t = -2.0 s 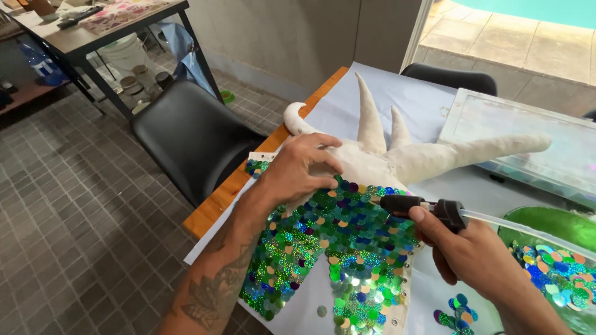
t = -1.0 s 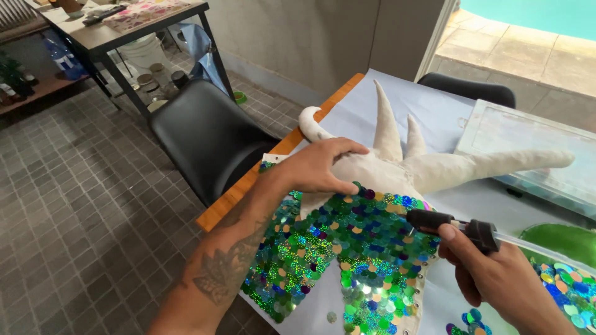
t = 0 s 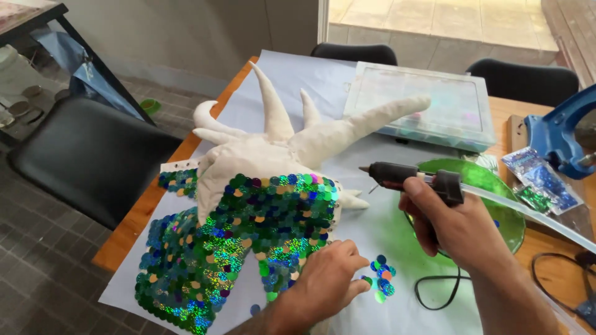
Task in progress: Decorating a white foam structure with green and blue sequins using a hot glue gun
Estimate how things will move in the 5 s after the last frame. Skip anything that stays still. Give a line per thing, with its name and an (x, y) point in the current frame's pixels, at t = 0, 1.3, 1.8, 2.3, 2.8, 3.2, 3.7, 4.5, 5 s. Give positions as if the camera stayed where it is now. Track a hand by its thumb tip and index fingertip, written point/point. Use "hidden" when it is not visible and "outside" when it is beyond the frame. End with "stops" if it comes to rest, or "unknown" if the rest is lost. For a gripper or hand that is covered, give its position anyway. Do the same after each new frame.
black hot glue gun: (419, 181) (247, 157) (247, 156) (261, 156) (279, 163) (306, 177) (303, 182) (321, 179) (334, 178)
dark green sequin: hidden (218, 170) (221, 171) (230, 173) stops
left hand: (369, 286)/(369, 264) (210, 169)/(214, 164) (214, 172)/(218, 166) (224, 171)/(227, 168) (228, 172)/(208, 155) (216, 175)/(215, 160) (233, 176)/(231, 172) (229, 177)/(242, 145) (224, 173)/(241, 139)
right hand: (411, 179)/(408, 213) (231, 163)/(266, 186) (230, 169)/(255, 182) (245, 158)/(277, 190) (266, 167)/(306, 206) (298, 175)/(341, 231) (295, 179)/(333, 242) (313, 175)/(337, 235) (324, 173)/(330, 222)

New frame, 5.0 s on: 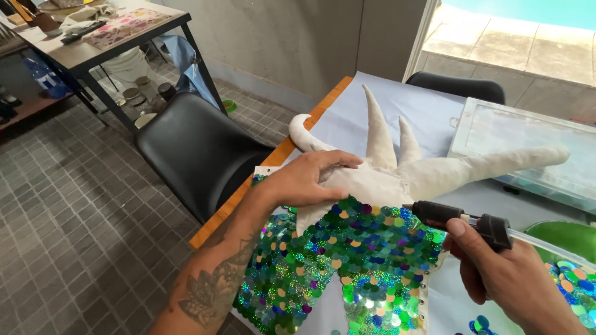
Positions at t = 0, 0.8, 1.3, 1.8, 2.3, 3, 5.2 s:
black hot glue gun: (463, 223) (477, 224) (491, 222) (528, 223) (565, 229) (595, 229) outside
left hand: (343, 194)/(362, 162) (346, 193)/(359, 166) (355, 207)/(360, 167) (377, 210)/(375, 172) (427, 252)/(455, 218) (433, 217)/(446, 217) (254, 267)/(252, 266)
right hand: (453, 216)/(449, 270) (466, 218)/(464, 275) (483, 217)/(477, 274) (516, 222)/(514, 273) (560, 231)/(522, 238) (592, 231)/(542, 244) outside/(587, 283)

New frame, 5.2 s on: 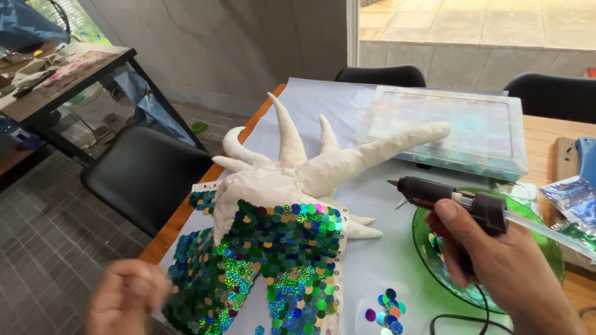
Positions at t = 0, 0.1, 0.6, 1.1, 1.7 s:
black hot glue gun: (453, 201) (454, 202) (446, 200) (436, 209) (436, 207)
left hand: (139, 282)/(145, 281) (86, 272)/(91, 272) (90, 279)/(87, 277) (299, 223)/(305, 212) (305, 228)/(311, 236)
right hand: (441, 199)/(433, 244) (442, 201)/(435, 247) (435, 198)/(425, 245) (423, 208)/(424, 253) (425, 206)/(431, 256)

